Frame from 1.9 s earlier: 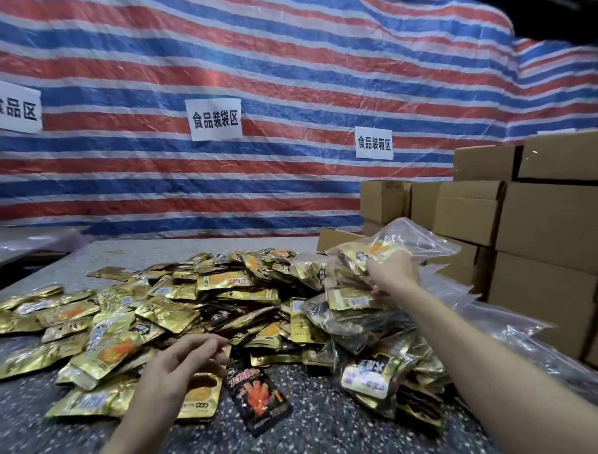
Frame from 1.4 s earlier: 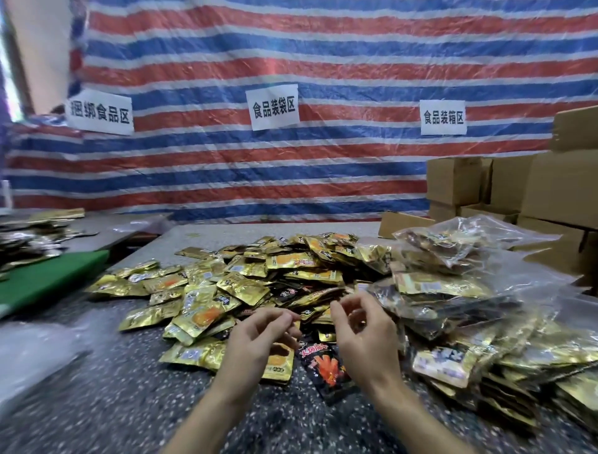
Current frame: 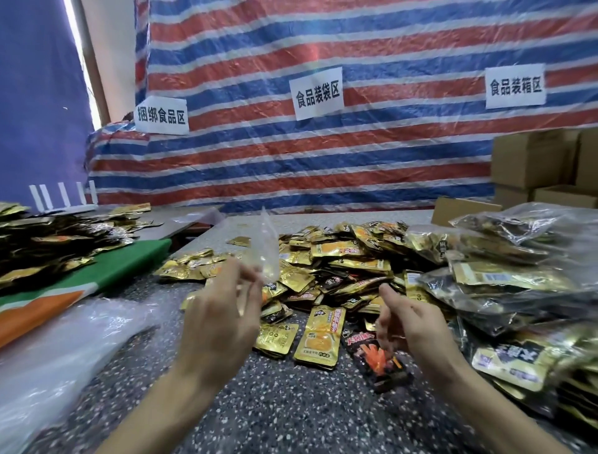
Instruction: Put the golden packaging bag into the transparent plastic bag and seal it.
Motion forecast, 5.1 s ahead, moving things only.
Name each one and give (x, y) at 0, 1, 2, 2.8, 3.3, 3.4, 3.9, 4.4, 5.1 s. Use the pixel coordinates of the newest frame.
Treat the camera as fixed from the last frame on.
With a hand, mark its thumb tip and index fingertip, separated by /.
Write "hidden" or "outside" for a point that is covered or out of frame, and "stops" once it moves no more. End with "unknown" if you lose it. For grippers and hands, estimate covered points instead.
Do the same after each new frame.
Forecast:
clear zip bag: (259, 255) (345, 335) (335, 340) (357, 336) (358, 348) (362, 349) (353, 349) (351, 347) (364, 316)
gold snack packet: (320, 335) (320, 335) (320, 335) (323, 342) (322, 354) (322, 353) (277, 266) (343, 309) (349, 335)
left hand: (250, 282)/(249, 283) (330, 305)/(331, 331) (318, 305)/(314, 324) (345, 344)/(337, 332) (334, 362)/(329, 333) (345, 359)/(333, 339) (266, 277)/(249, 264) (339, 304)/(335, 285) (315, 284)/(318, 276)
right hand: (378, 290)/(376, 328) (399, 311)/(416, 324) (348, 327)/(341, 289) (369, 340)/(364, 277) (376, 349)/(377, 300) (376, 352)/(379, 308) (370, 354)/(370, 292) (346, 360)/(362, 272) (393, 295)/(413, 240)

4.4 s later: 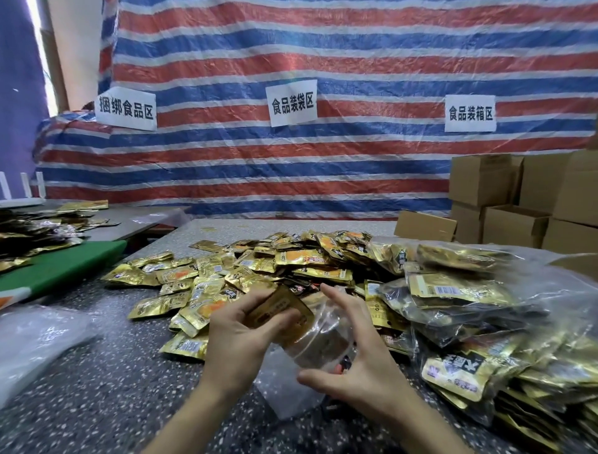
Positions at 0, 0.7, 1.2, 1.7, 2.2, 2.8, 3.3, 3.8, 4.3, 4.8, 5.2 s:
clear zip bag: (304, 360) (318, 329) (317, 332) (313, 341) (302, 343) (311, 346) (319, 333) (317, 328) (314, 322) (311, 331) (319, 327)
gold snack packet: (294, 323) (299, 349) (314, 356) (304, 366) (307, 367) (309, 366) (316, 364) (306, 351) (303, 358) (295, 373) (296, 375)
gold snack packet: (185, 346) (185, 346) (185, 346) (239, 355) (213, 251) (326, 248) (337, 324) (327, 309) (305, 318) (283, 327) (301, 329)
left hand: (294, 316)/(291, 297) (270, 295)/(274, 288) (230, 336)/(250, 323) (247, 379)/(242, 337) (191, 220)/(197, 202) (309, 237)/(296, 217) (315, 296)/(307, 272) (263, 284)/(266, 283) (251, 271)/(252, 268) (260, 264)/(261, 273) (315, 273)/(308, 244)
right hand: (298, 375)/(319, 283) (349, 308)/(369, 254) (352, 307)/(370, 256) (344, 314)/(355, 268) (340, 317)/(353, 270) (337, 315)/(349, 282) (346, 309)/(359, 288) (368, 296)/(371, 269) (396, 282)/(380, 275) (388, 277)/(377, 275) (371, 280)/(365, 277)

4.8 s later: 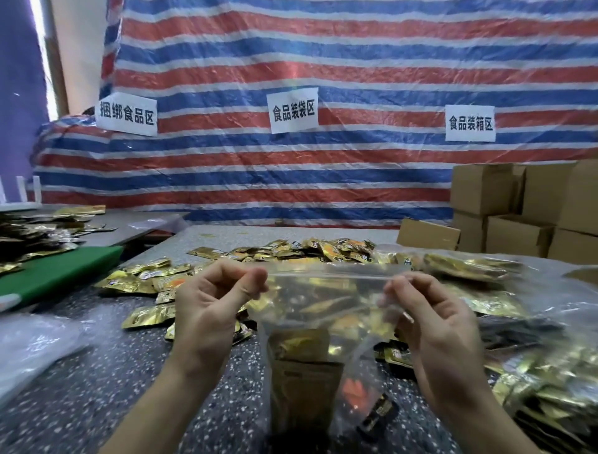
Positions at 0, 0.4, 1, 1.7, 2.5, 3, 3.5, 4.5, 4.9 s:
clear zip bag: (320, 346) (328, 341) (333, 392) (326, 399) (324, 389) (330, 388) (331, 382) (343, 373) (346, 347)
gold snack packet: (304, 395) (303, 397) (359, 420) (354, 428) (341, 417) (336, 417) (340, 411) (343, 402) (332, 376)
gold snack packet: (299, 346) (310, 358) hidden hidden hidden hidden hidden hidden (323, 360)
left hand: (265, 272)/(264, 282) (324, 282)/(316, 251) (370, 309)/(360, 314) (362, 329)/(359, 340) (351, 332)/(336, 344) (345, 330)/(335, 343) (340, 338)/(332, 350) (344, 335)/(331, 343) (310, 310)/(305, 340)
right hand: (401, 287)/(388, 285) (383, 290)/(377, 287) (373, 305)/(366, 313) (361, 322)/(359, 333) (356, 324)/(353, 327) (359, 330)/(355, 328) (353, 319)/(350, 327) (356, 335)/(354, 329) (413, 301)/(375, 306)

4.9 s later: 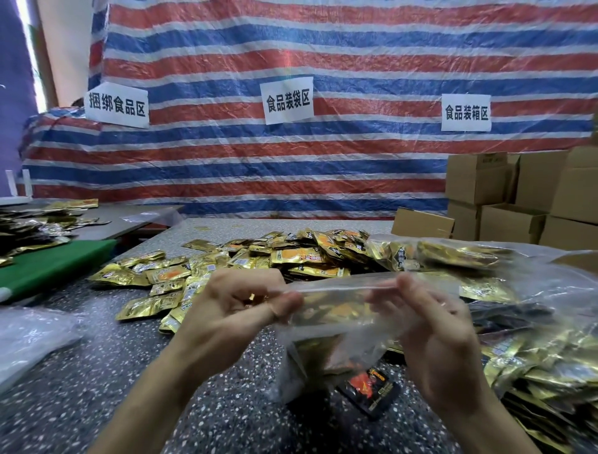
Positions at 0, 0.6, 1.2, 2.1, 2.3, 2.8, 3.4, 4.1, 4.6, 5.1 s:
clear zip bag: hidden (333, 321) (244, 315) (143, 341) hidden hidden hidden (367, 285) (397, 240) (464, 236)
gold snack packet: (322, 360) (310, 362) (325, 361) (306, 366) (302, 362) (300, 360) (304, 355) (331, 362) (372, 268) (438, 248)
gold snack packet: (313, 344) (306, 344) hidden hidden hidden (296, 342) (299, 336) (337, 344) (378, 249) (444, 242)
left hand: (300, 296)/(295, 326) (294, 278)/(304, 301) (287, 278)/(283, 299) (294, 297)/(296, 297) (293, 292)/(292, 295) (273, 285)/(273, 294) (268, 279)/(270, 285) (303, 279)/(304, 285) (347, 313)/(334, 258) (354, 331)/(358, 289)
right hand: (403, 285)/(366, 292) (429, 278)/(364, 303) (396, 236)/(359, 271) (291, 298)/(294, 290) (287, 286)/(286, 289) (310, 289)/(322, 300) (416, 301)/(421, 318) (327, 392)/(329, 307) (369, 251)/(373, 254) (429, 238)/(448, 235)

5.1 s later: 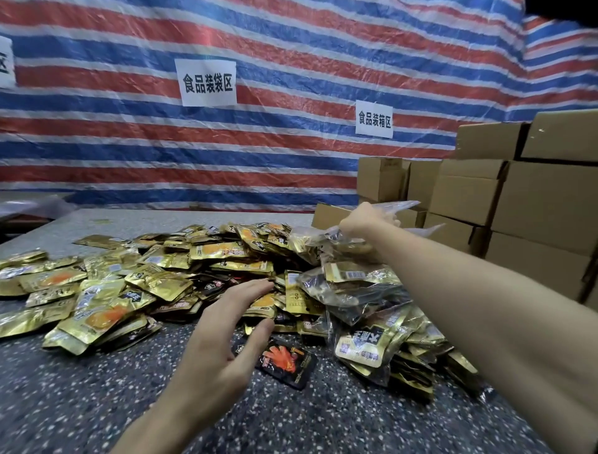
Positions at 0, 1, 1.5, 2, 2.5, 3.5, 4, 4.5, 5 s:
clear zip bag: hidden outside outside (225, 340) (210, 375) (200, 393) (176, 382) (185, 382) (196, 382)
gold and orange snack packet: (103, 317) (103, 317) (103, 317) (103, 317) (103, 317) (103, 317) (107, 315) (118, 281) (202, 315)
left hand: (276, 321)/(280, 281) outside outside (213, 370)/(218, 366) (208, 423)/(213, 419) (200, 375)/(192, 407) (118, 329)/(111, 304) (108, 262)/(89, 292) (192, 280)/(169, 314)
right hand: (343, 230)/(358, 228) (228, 335)/(223, 338) (224, 331)/(221, 333) (263, 291)/(246, 320) (256, 347)/(250, 363) (248, 356)/(259, 348) (230, 344)/(215, 336) (231, 329)/(224, 318) (249, 332)/(252, 335)

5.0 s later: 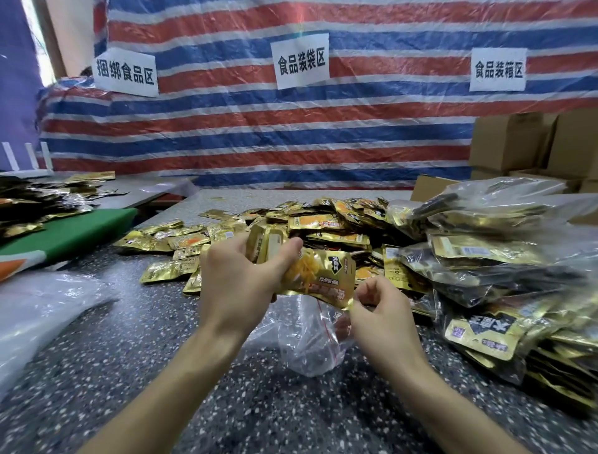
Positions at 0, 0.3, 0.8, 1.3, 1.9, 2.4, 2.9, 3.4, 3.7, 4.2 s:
clear zip bag: (299, 335) (317, 331) (326, 320) (330, 320) (316, 285) (312, 322) (318, 324) (315, 335) (328, 332) (329, 291)
gold and orange snack packet: (308, 271) (305, 289) (328, 268) (334, 274) (315, 302) (307, 322) (310, 323) (300, 324) (317, 334) hidden
gold snack packet: (259, 246) (259, 246) (259, 246) (259, 246) (264, 255) (267, 259) (249, 237) (320, 257) (335, 275) (328, 280)
left hand: (299, 238)/(278, 267) (312, 261)/(285, 287) (325, 272)/(338, 258) (322, 292)/(332, 263) (277, 242)/(285, 239) (264, 278)/(270, 245) (248, 234)/(257, 229) (288, 225)/(305, 241) (320, 244)/(326, 254) (325, 262)/(339, 227)
right hand: (348, 298)/(351, 300) (345, 274)/(346, 299) (351, 263)/(339, 285) (351, 268)/(343, 282) (359, 264)/(356, 286) (351, 268)/(353, 294) (355, 269)/(355, 291) (366, 259)/(359, 291) (364, 258)/(354, 286) (370, 245)/(346, 265)

